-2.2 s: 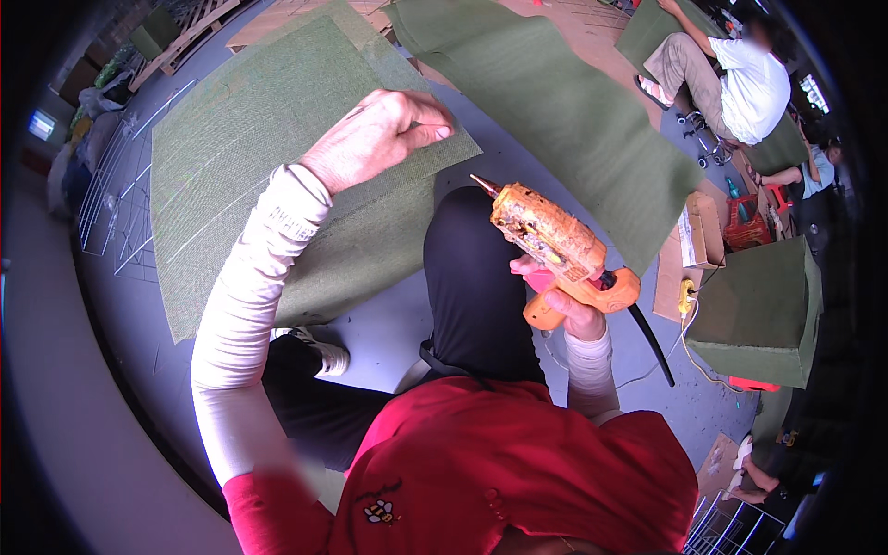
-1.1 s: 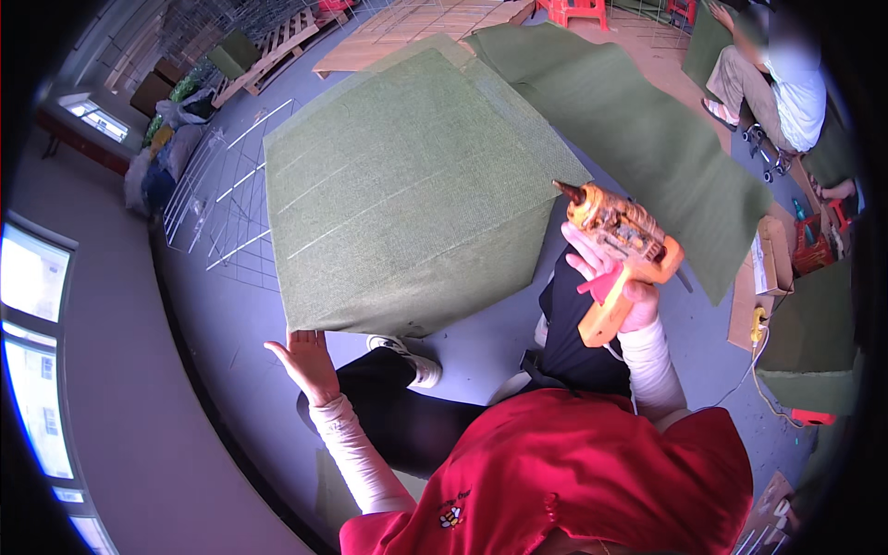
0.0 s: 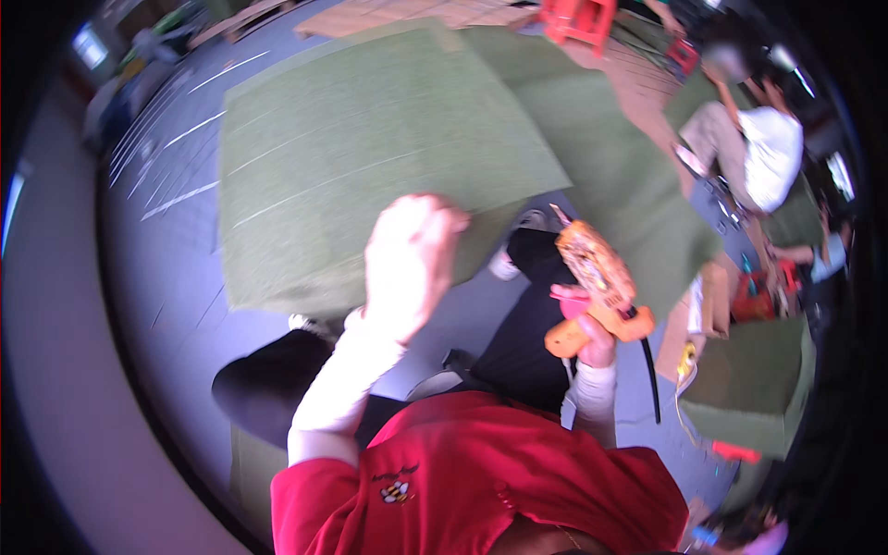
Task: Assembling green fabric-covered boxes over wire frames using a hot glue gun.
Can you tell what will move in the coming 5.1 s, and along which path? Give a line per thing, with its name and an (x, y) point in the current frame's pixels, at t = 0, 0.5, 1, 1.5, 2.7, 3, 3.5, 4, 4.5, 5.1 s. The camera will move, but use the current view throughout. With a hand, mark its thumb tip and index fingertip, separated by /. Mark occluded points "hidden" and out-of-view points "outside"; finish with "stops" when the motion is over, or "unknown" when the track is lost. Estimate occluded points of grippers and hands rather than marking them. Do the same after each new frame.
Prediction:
orange hot glue gun: (598, 276) (586, 261) (590, 257) (582, 251) (527, 237) (491, 275) (631, 272) (662, 260) (646, 248) (648, 241)
green fabric box panel: (372, 155) (372, 155) (372, 155) (403, 36) (382, 42) (406, 44) (430, 49) (437, 79) (456, 88) (459, 97)
left hand: (453, 229)/(456, 224) (306, 248)/(307, 246) (176, 288)/(216, 198) (219, 272)/(235, 185) (267, 253)/(262, 194) (264, 257)/(252, 196) (450, 211)/(461, 188) (561, 165)/(567, 148) (574, 163)/(575, 154) (579, 161)/(577, 153)
right hand: (584, 320)/(582, 280) (585, 321)/(573, 277) (600, 337)/(560, 258) (605, 334)/(555, 258) (554, 321)/(508, 258) (516, 349)/(477, 283) (624, 337)/(618, 270) (648, 309)/(648, 266) (636, 296)/(632, 268) (637, 290)/(634, 258)

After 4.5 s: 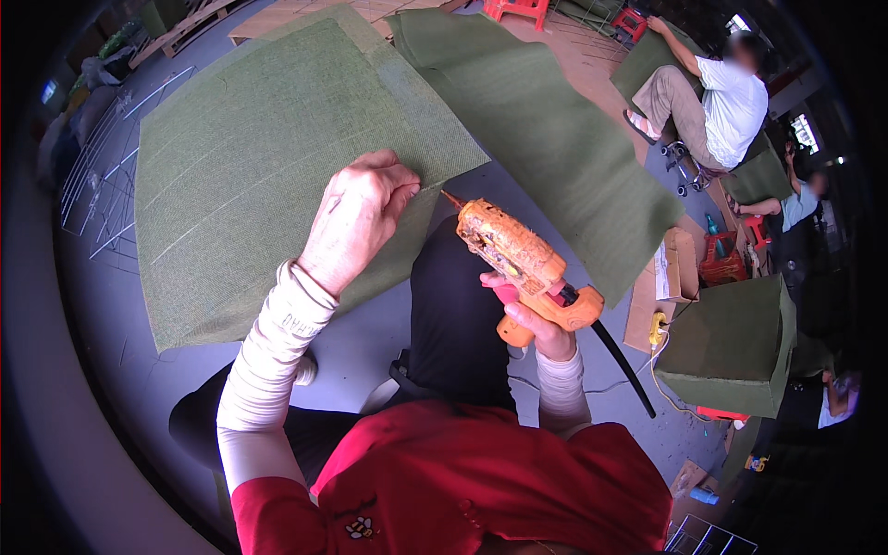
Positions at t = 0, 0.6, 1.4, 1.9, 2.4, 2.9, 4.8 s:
green fabric box panel: (284, 160) (289, 166) (290, 168) (290, 168) (290, 169) (289, 171) (307, 159)

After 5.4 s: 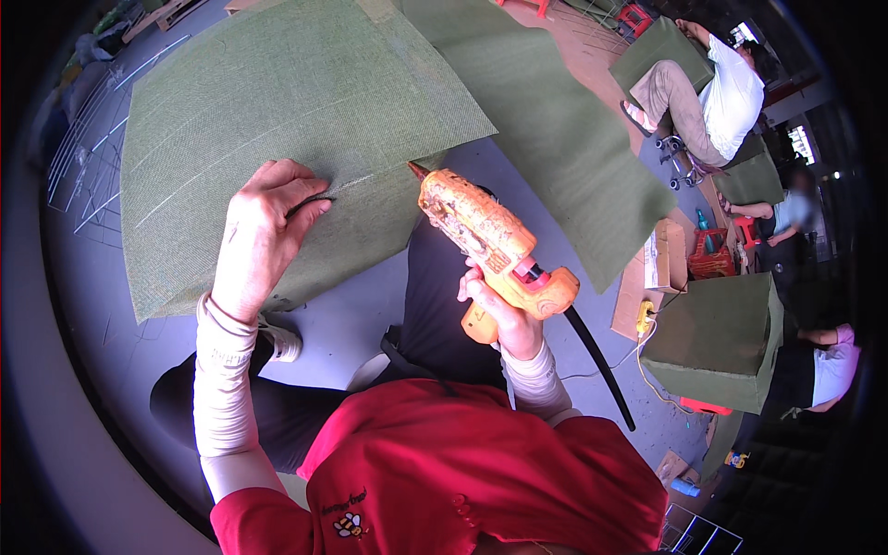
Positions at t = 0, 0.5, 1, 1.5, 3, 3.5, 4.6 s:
orange hot glue gun: (483, 230) (486, 231) (484, 236) (470, 237) (471, 240) (473, 238) (467, 245)
green fabric box panel: (284, 117) (287, 110) (288, 99) (321, 86) (323, 106) (319, 106) (317, 114)
left hand: (322, 209)/(321, 183) (324, 188)/(324, 176) (290, 212)/(286, 189) (328, 193)/(328, 181) (331, 208)/(333, 195) stops
right hand: (474, 288)/(472, 263) (477, 288)/(475, 266) (481, 294)/(474, 271) (500, 290)/(472, 253) stops

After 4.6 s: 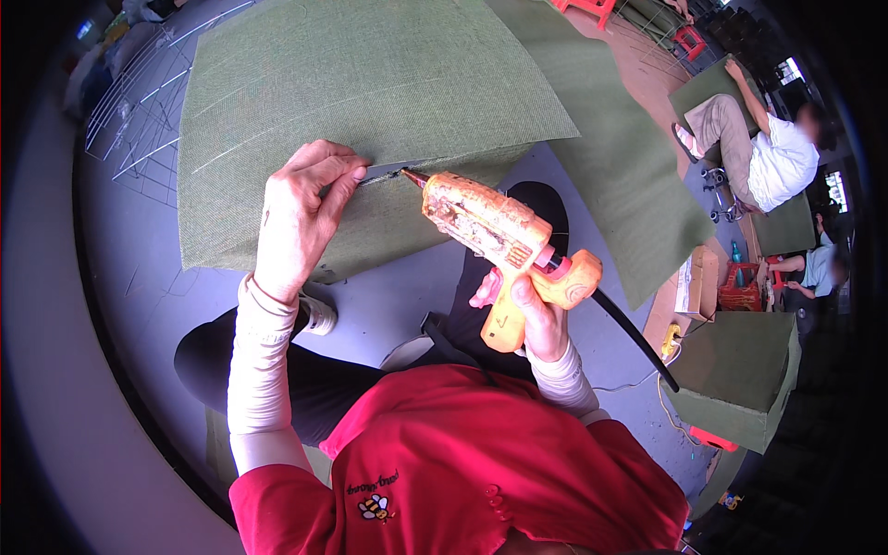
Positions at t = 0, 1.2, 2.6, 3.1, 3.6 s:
orange hot glue gun: (493, 226) (506, 221) (509, 221) (471, 232) (473, 230)
green fabric box panel: (361, 83) (366, 74) (351, 83) (347, 85) (343, 86)
left hand: (361, 173)/(364, 163) (357, 165)/(361, 155) (343, 177)/(345, 166) (338, 175)/(341, 167) (335, 175)/(335, 169)
right hand: (517, 280)/(496, 260) (529, 274)/(505, 252) (526, 271)/(506, 253) (491, 287)/(471, 258) (489, 284)/(471, 257)

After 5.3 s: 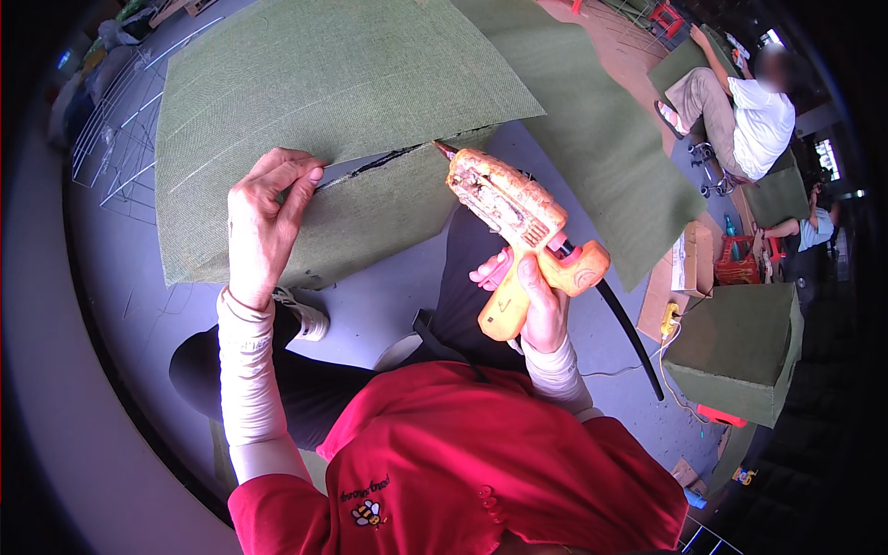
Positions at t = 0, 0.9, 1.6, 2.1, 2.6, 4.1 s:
orange hot glue gun: (511, 207) (502, 210) (491, 208) (503, 203) (483, 207) (518, 198)
right hand: (528, 258)/(504, 251) (526, 261)/(497, 241) (504, 258)/(490, 246) (517, 254)/(498, 247) (501, 259)/(483, 249) (537, 247)/(512, 241)

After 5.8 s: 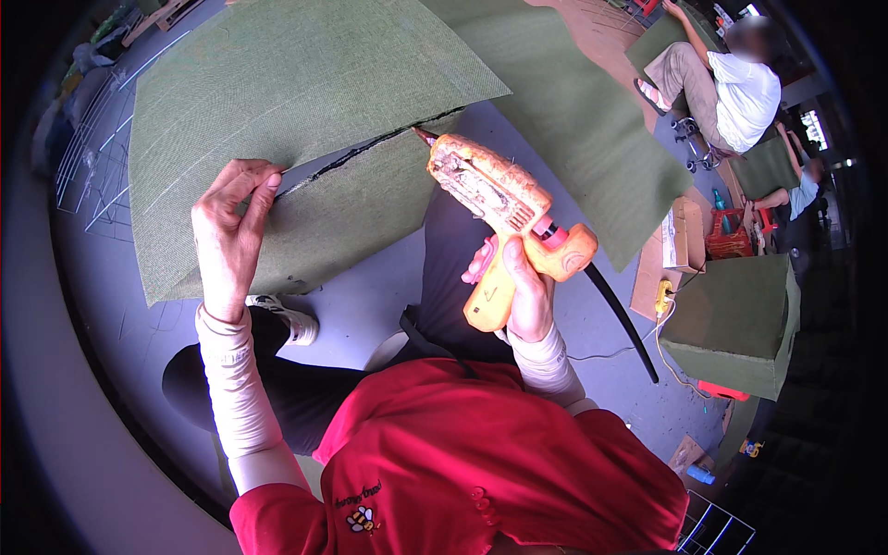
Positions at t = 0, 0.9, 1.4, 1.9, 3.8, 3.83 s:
orange hot glue gun: (494, 190) (502, 182) (506, 182) (509, 180) (540, 164) (541, 163)
right hand: (515, 239)/(490, 234) (550, 231)/(500, 218) (559, 232)/(507, 230) (551, 229)/(510, 219) (597, 211)/(539, 210) (596, 209)/(540, 208)

